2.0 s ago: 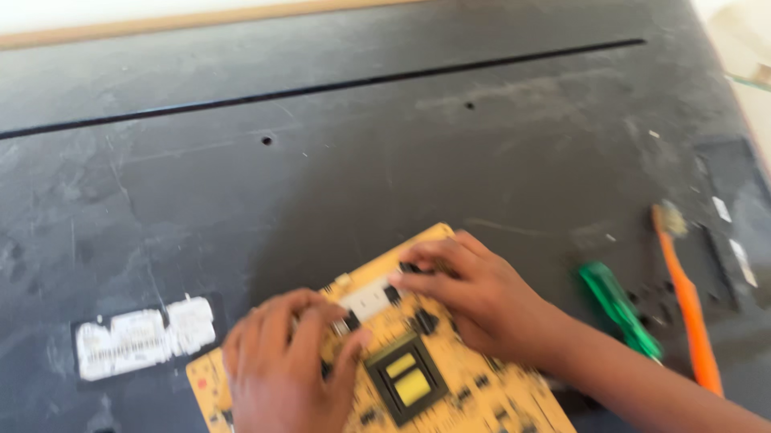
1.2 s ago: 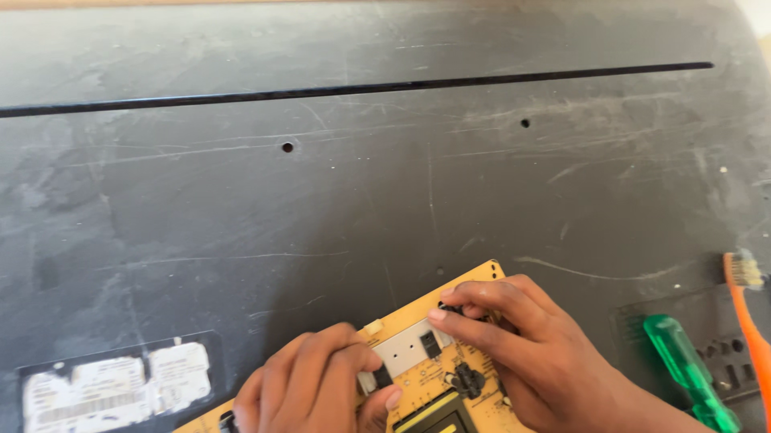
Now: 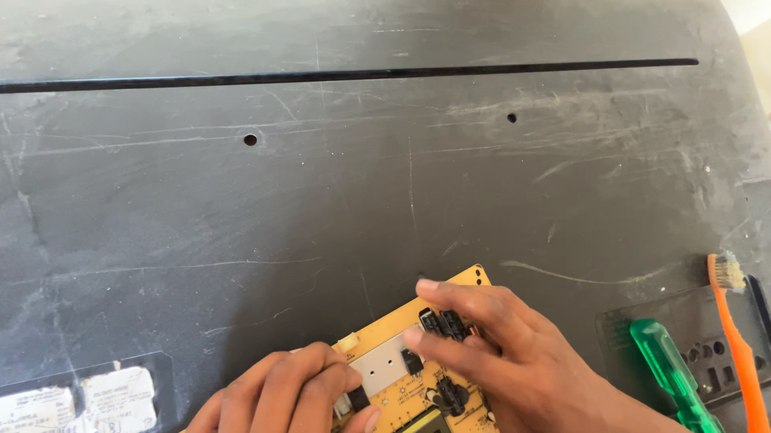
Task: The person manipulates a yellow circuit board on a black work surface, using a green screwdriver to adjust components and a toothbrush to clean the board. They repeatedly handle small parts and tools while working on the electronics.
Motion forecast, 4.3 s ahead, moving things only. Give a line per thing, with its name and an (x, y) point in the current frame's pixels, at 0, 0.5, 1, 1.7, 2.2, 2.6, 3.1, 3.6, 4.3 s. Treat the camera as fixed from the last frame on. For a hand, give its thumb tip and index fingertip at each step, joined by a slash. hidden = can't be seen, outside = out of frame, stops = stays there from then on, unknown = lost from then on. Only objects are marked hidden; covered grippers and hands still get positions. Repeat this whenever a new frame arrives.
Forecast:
small silver heat sink plate: (382, 366) (378, 360) (386, 347) (371, 358) (375, 360) (384, 357) (392, 361) (391, 362) (398, 331)
left hand: (372, 399)/(337, 380) (380, 386)/(330, 370) (333, 396)/(347, 345) (329, 408)/(351, 339) (333, 407)/(346, 347) (359, 409)/(351, 348) (378, 416)/(353, 356) (381, 419)/(352, 359) outside
right hand: (447, 380)/(414, 340) (441, 375)/(410, 334) (446, 399)/(433, 381) (440, 373)/(414, 358) (403, 341)/(402, 263) (427, 390)/(420, 341) (438, 377)/(424, 351) (434, 375)/(424, 345) (443, 347)/(438, 328)

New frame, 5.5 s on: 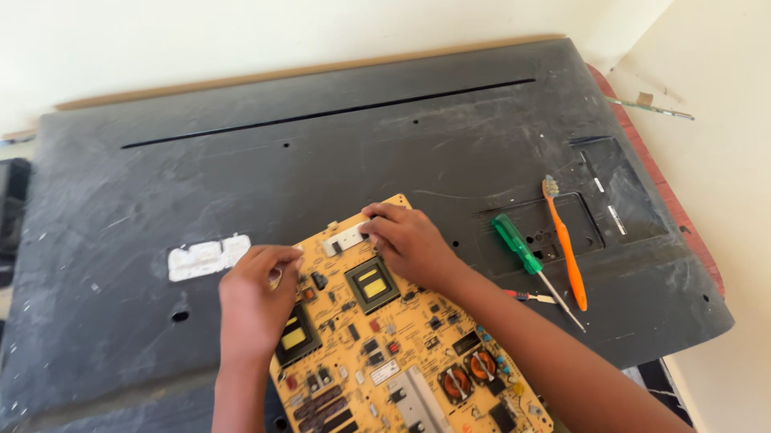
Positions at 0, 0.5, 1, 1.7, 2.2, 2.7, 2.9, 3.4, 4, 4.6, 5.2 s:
left hand: (294, 264)/(294, 253) (326, 246)/(323, 221) (326, 244)/(326, 234) (313, 264)/(315, 235) (340, 265)/(332, 238) (329, 260)/(332, 241) (328, 260)/(327, 247) (216, 359)/(204, 340) (242, 330)/(236, 331) (373, 306)/(354, 292) (392, 298)/(386, 286)
right hand: (373, 237)/(364, 229) (374, 243)/(363, 231) (375, 247)/(364, 232) (375, 254)/(364, 239) (377, 252)/(366, 238) (377, 251)/(364, 235) (378, 251)/(365, 231) (376, 243)/(366, 235) (382, 258)/(372, 235) (383, 318)/(381, 312) (371, 231)/(375, 228)

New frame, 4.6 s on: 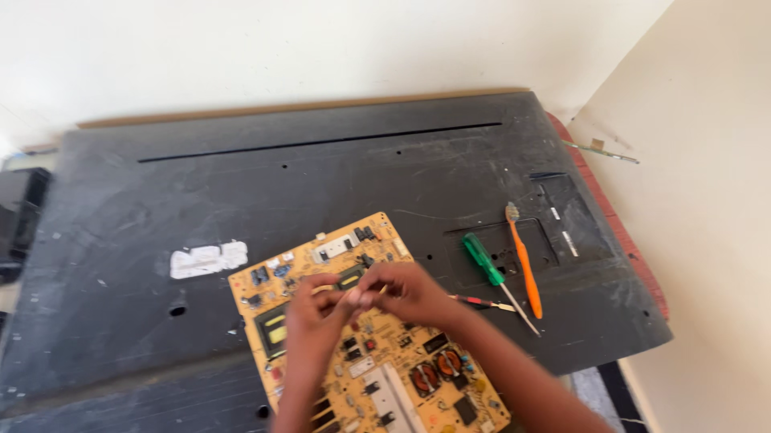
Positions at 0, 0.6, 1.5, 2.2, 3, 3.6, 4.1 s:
green-handled screwdriver: (496, 278) (496, 278) (496, 278) (496, 278) (464, 210) (429, 198) (430, 182)
left hand: (353, 293)/(338, 282) (371, 289)/(367, 279) (373, 289)/(369, 279) (370, 286)/(369, 279) stops
right hand: (361, 302)/(360, 298) (357, 235)/(361, 232) (371, 241)/(361, 242) (497, 245)/(495, 238) (465, 222)/(464, 216) (417, 195)/(423, 185) (406, 190)/(393, 180)

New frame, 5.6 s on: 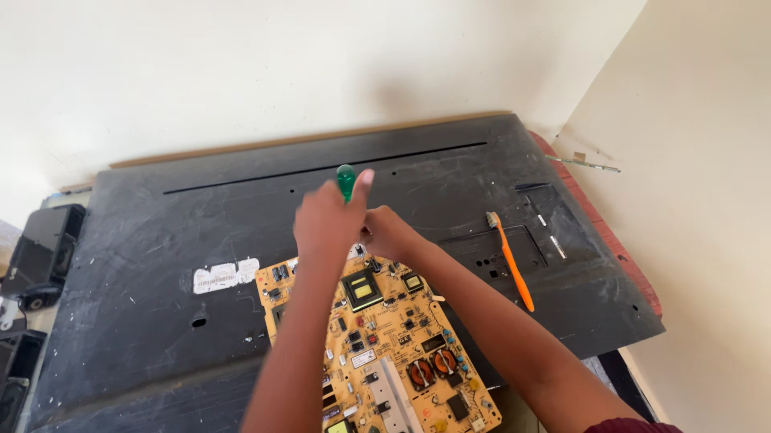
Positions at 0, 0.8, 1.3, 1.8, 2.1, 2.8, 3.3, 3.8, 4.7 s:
green-handled screwdriver: (347, 190) (355, 216) (353, 213) (359, 189) (364, 205) (362, 209) (351, 205) (325, 217) hidden
left hand: (367, 176)/(341, 210) (369, 172)/(353, 167) (356, 167)/(338, 179) (333, 235)/(327, 226) (339, 265)/(332, 253) (340, 265)/(333, 254) (337, 263)/(331, 253) (332, 151)/(299, 168) (336, 174)/(314, 180)
right hand: (357, 234)/(353, 231) (349, 208)/(352, 195) (346, 227)/(344, 204) (339, 229)/(341, 224) (345, 238)/(346, 234) (342, 240)/(343, 236) (336, 240)/(338, 239) (324, 243)/(344, 241) (320, 201)/(330, 200)

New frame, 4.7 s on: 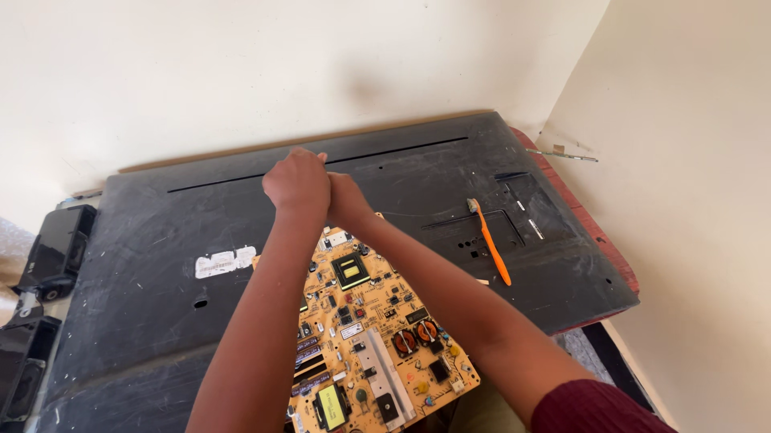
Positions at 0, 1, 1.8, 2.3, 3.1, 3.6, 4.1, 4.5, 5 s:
green-handled screwdriver: hidden hidden (321, 205) (323, 215) (319, 221) (316, 224) (305, 208) (321, 184) (319, 206)
left hand: (322, 166)/(302, 172) (335, 175)/(318, 171) (319, 181)/(312, 159) (319, 189)/(310, 170) (335, 166)/(307, 165) (310, 173)/(301, 157) (294, 146)/(300, 160) (306, 142)/(306, 146) (274, 138)/(308, 164)
right hand: (309, 193)/(319, 193) (313, 209)/(325, 199) (309, 208)/(302, 193) (302, 215)/(298, 193) (318, 211)/(325, 204) (314, 227)/(311, 225) (301, 222)/(307, 223) (321, 204)/(331, 198) (313, 225)/(319, 223)

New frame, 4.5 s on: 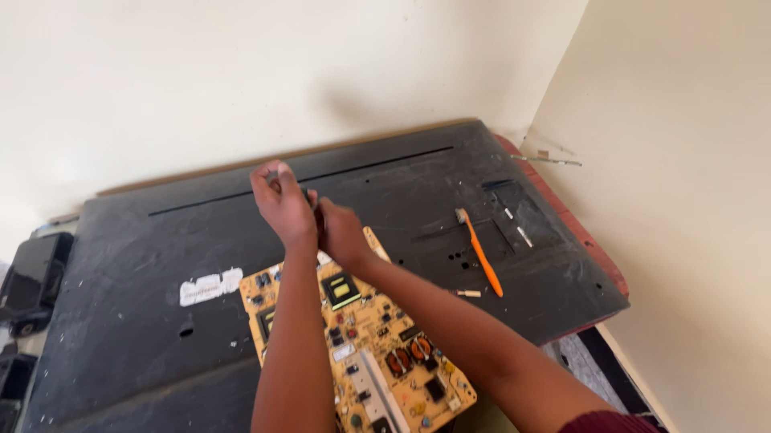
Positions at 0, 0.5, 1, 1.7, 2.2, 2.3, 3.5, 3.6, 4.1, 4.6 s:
green-handled screwdriver: (308, 207) (308, 229) (320, 240) (308, 230) (323, 231) (324, 230) (320, 216) (327, 219) (376, 205) (371, 210)
left hand: (290, 166)/(291, 169) (257, 165)/(294, 188) (314, 158)/(329, 176) (284, 147)/(318, 161) (309, 148)/(326, 162) (324, 149)/(343, 167) (309, 203)/(308, 171) (311, 217)/(293, 190) (325, 272)/(316, 263) (323, 273)/(319, 262)
right hand: (310, 227)/(320, 219) (303, 247)/(309, 245) (316, 264)/(310, 258) (317, 255)/(323, 254) (323, 258)/(317, 247) (320, 262)/(318, 254) (309, 233)/(319, 218) (316, 237)/(333, 220) (354, 227)/(356, 222) (351, 232)/(351, 228)

